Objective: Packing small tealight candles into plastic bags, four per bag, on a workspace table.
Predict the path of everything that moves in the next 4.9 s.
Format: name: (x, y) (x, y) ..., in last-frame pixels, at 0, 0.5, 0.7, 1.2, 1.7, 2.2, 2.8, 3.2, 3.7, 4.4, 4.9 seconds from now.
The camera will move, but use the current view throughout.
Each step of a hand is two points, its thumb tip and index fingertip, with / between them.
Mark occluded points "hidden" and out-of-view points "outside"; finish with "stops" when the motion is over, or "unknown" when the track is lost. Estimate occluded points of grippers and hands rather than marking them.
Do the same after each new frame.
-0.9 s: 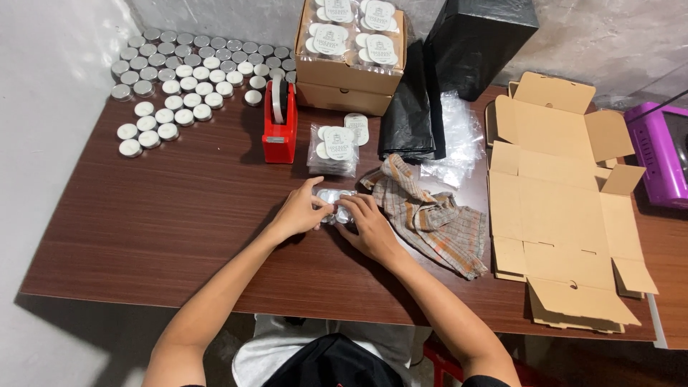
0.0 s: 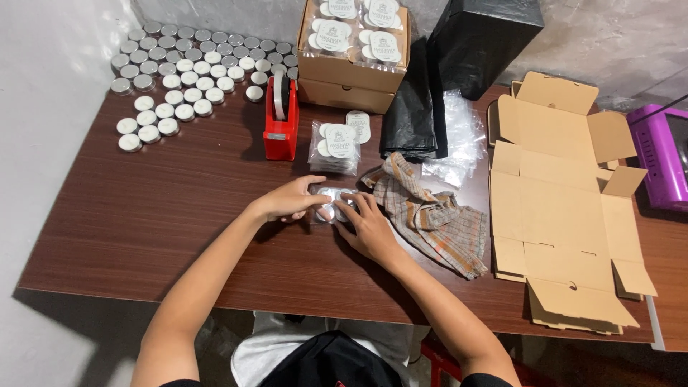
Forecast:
left hand: (329, 200)/(321, 180) (330, 222)/(331, 196) (330, 222)/(331, 195) (328, 222)/(330, 196) (325, 213)/(328, 197) (325, 214)/(329, 198) (327, 214)/(331, 195) (333, 214)/(333, 197) (323, 199)/(329, 190) (245, 147)/(226, 110) (271, 133)/(270, 132)
right hand: (337, 223)/(336, 204) (339, 224)/(334, 208) (341, 224)/(333, 211) (340, 226)/(335, 201) (338, 219)/(334, 210) (337, 211)/(340, 211) (339, 219)/(339, 215) (343, 209)/(338, 206) (342, 209)/(341, 203) (344, 210)/(341, 205) (351, 194)/(372, 167)

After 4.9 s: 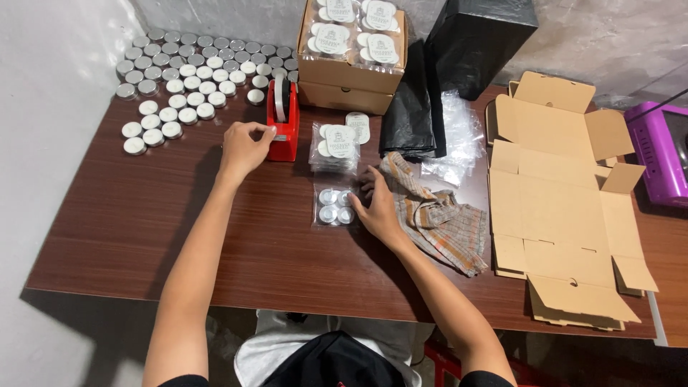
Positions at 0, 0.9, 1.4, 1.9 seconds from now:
right hand: (351, 193)/(371, 166) (339, 222)/(335, 206) (333, 230)/(326, 210) (335, 227)/(330, 203)

